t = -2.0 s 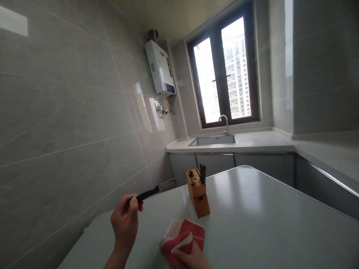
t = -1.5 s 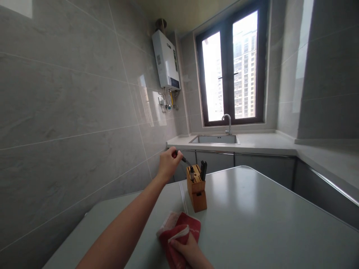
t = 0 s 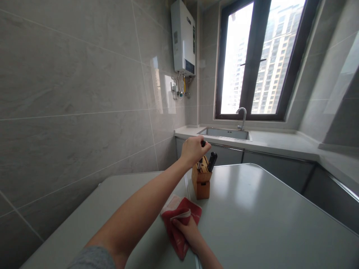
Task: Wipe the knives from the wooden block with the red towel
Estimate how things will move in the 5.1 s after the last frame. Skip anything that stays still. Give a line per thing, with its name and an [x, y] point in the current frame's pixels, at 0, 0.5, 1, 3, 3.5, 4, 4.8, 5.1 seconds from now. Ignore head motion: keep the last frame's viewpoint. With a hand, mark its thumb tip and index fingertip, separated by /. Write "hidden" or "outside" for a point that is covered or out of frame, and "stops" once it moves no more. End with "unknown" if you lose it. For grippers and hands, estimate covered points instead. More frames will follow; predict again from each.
slim black-handled knife: [203, 150] [203, 153] [201, 154] [202, 158] stops
black-handled cleaver: [211, 164] [211, 164] [211, 164] hidden hidden [209, 151] [168, 176] [156, 199]
left hand: [207, 143]/[204, 147] [209, 148]/[202, 152] [207, 155]/[201, 152] unknown

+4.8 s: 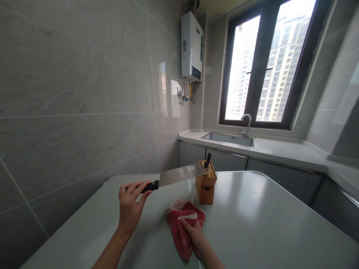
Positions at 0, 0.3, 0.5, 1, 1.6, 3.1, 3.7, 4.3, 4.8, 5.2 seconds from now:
black-handled cleaver: [174, 178] [160, 201] [164, 208] [171, 217] [174, 215] [175, 210] [173, 210] stops
red towel: [185, 223] [184, 224] [184, 226] [184, 234] [186, 234] [185, 226] stops
left hand: [149, 191]/[149, 182] [132, 227]/[132, 217] [138, 234]/[136, 223] [144, 240]/[146, 227] [157, 242]/[153, 241] [161, 231]/[156, 235] [157, 231]/[154, 233] stops
right hand: [182, 218]/[182, 215] [182, 219]/[181, 216] [184, 217]/[182, 214] [184, 217]/[183, 214] [187, 213]/[188, 222] [191, 209]/[186, 211] [192, 216]/[192, 213] [189, 222]/[194, 219] [190, 221]/[191, 215] [189, 221]/[193, 215]

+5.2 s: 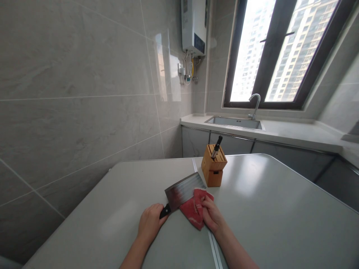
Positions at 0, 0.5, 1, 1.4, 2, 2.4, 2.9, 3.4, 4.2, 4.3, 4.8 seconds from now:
right hand: [200, 204]/[203, 198] [198, 201]/[201, 195] [200, 200]/[200, 198] [196, 205]/[202, 203] [197, 206]/[203, 203] [196, 201]/[200, 199] [195, 200]/[197, 199] [193, 203]/[194, 199] [195, 200]/[194, 197] [194, 201]/[194, 198] [197, 198]/[198, 200]

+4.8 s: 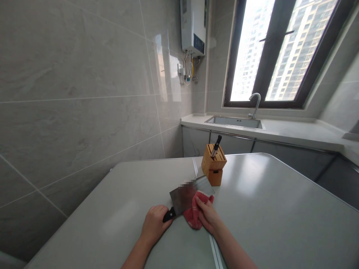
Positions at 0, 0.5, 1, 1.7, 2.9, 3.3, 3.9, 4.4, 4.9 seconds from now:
left hand: [170, 217]/[167, 217] [174, 217]/[168, 218] [176, 222]/[170, 224] [176, 222]/[170, 223] [177, 221]/[171, 222] [177, 220]/[171, 221] [174, 215]/[169, 216] stops

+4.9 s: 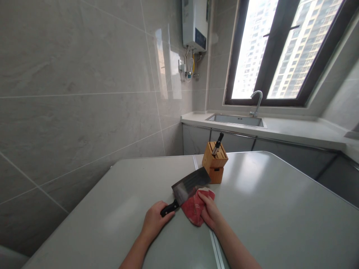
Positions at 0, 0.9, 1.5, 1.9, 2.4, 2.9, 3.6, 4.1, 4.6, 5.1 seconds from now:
red towel: [195, 206] [195, 206] [193, 203] [196, 199] [197, 198] [194, 202] [195, 202] [198, 198] [203, 198] [204, 196]
right hand: [199, 192]/[200, 192] [199, 192]/[198, 191] [197, 193]/[195, 192] [199, 193]/[196, 189] [189, 204]/[188, 190] [184, 212]/[181, 200] [186, 209]/[183, 194] [193, 199]/[196, 186] [208, 189]/[213, 183] [210, 189]/[210, 181]

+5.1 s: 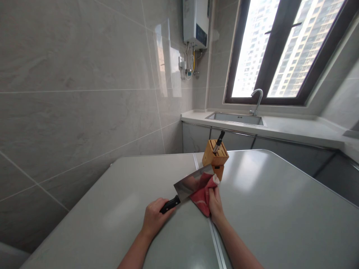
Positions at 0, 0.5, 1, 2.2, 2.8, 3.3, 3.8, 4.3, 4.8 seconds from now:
black-handled cleaver: [188, 187] [192, 191] stops
red towel: [204, 194] [203, 196] [202, 196] [202, 198] [200, 203] [201, 197] [203, 195] [203, 194] [202, 198]
left hand: [173, 208]/[170, 204] [176, 213]/[173, 209] stops
right hand: [210, 186]/[211, 179] [209, 187]/[212, 184] [208, 186]/[208, 187] [206, 187]/[207, 186] [206, 193]/[208, 190] [206, 187]/[207, 185] [209, 185]/[209, 185] [212, 183]/[209, 183] [207, 186]/[208, 185]

